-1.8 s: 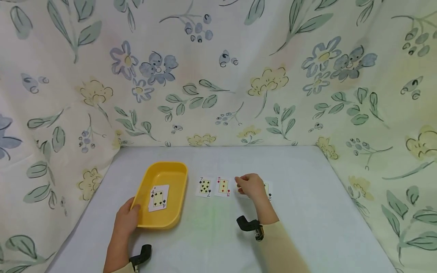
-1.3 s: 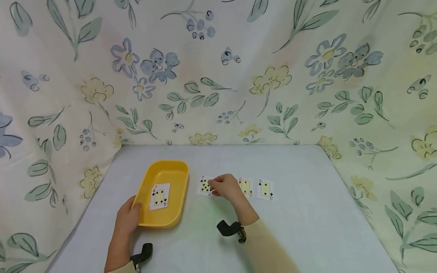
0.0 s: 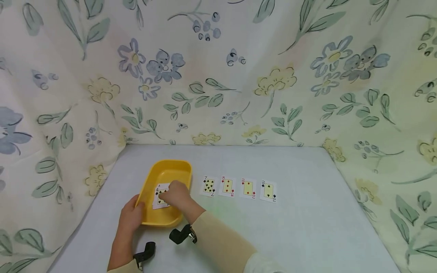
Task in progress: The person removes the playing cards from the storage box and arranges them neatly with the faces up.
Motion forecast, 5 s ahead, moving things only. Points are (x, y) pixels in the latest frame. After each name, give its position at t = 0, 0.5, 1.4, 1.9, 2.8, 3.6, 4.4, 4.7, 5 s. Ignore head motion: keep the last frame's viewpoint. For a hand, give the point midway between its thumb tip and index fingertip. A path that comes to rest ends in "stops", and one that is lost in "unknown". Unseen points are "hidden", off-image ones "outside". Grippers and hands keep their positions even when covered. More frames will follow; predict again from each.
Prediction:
four of spades playing card: (161, 196) (159, 195) (160, 194) (160, 194) (171, 196) (202, 197) (205, 211) stops
right hand: (163, 196) (162, 198) (164, 196) (164, 193) (173, 192) (205, 198) (210, 214) stops

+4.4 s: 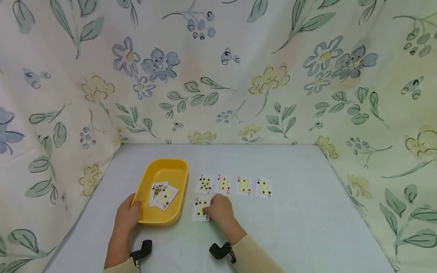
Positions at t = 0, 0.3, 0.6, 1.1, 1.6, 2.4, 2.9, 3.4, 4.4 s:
ace of clubs playing card: (166, 196) (166, 196) (166, 196) (166, 196) (166, 196) (161, 202) hidden hidden (155, 194)
right hand: (206, 211) (205, 213) (206, 213) (202, 204) (188, 186) (160, 193) (161, 198) (162, 198) (157, 194)

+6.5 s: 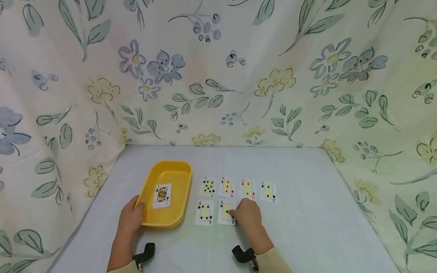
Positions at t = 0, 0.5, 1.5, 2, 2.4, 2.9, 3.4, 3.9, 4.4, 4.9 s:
jack of clubs playing card: (162, 195) (162, 195) (162, 195) (162, 195) (160, 196) (159, 194) (159, 193) (160, 191) (161, 192) (174, 189)
right hand: (233, 216) (234, 215) (201, 198) (171, 193) (164, 198) (161, 198) (165, 195) (167, 189) (165, 189) (177, 185)

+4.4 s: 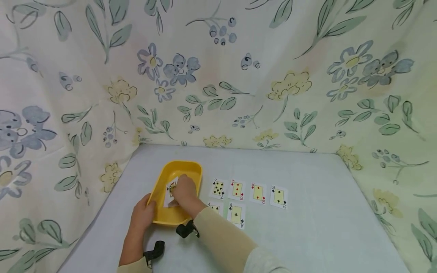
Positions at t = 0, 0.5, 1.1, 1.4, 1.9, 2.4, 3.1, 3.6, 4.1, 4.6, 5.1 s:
jack of clubs playing card: (172, 191) (185, 190) (227, 198) (246, 207) (262, 217) (260, 217) stops
right hand: (177, 188) (188, 186) (231, 194) (250, 204) (267, 216) (265, 221) (264, 221) (235, 207) (195, 201) (177, 199) (174, 202)

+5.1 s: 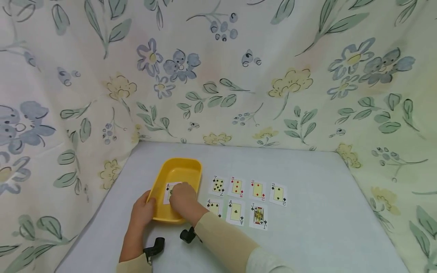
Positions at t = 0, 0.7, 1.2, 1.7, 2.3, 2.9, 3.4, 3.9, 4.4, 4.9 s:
ace of spades playing card: (170, 193) (170, 191) (170, 189) (170, 192) (181, 190) (202, 198) (229, 205) (264, 213) (283, 218) (282, 219)
right hand: (174, 199) (171, 196) (172, 194) (174, 188) (186, 185) (209, 193) (237, 201) (273, 211) (292, 218) (291, 219)

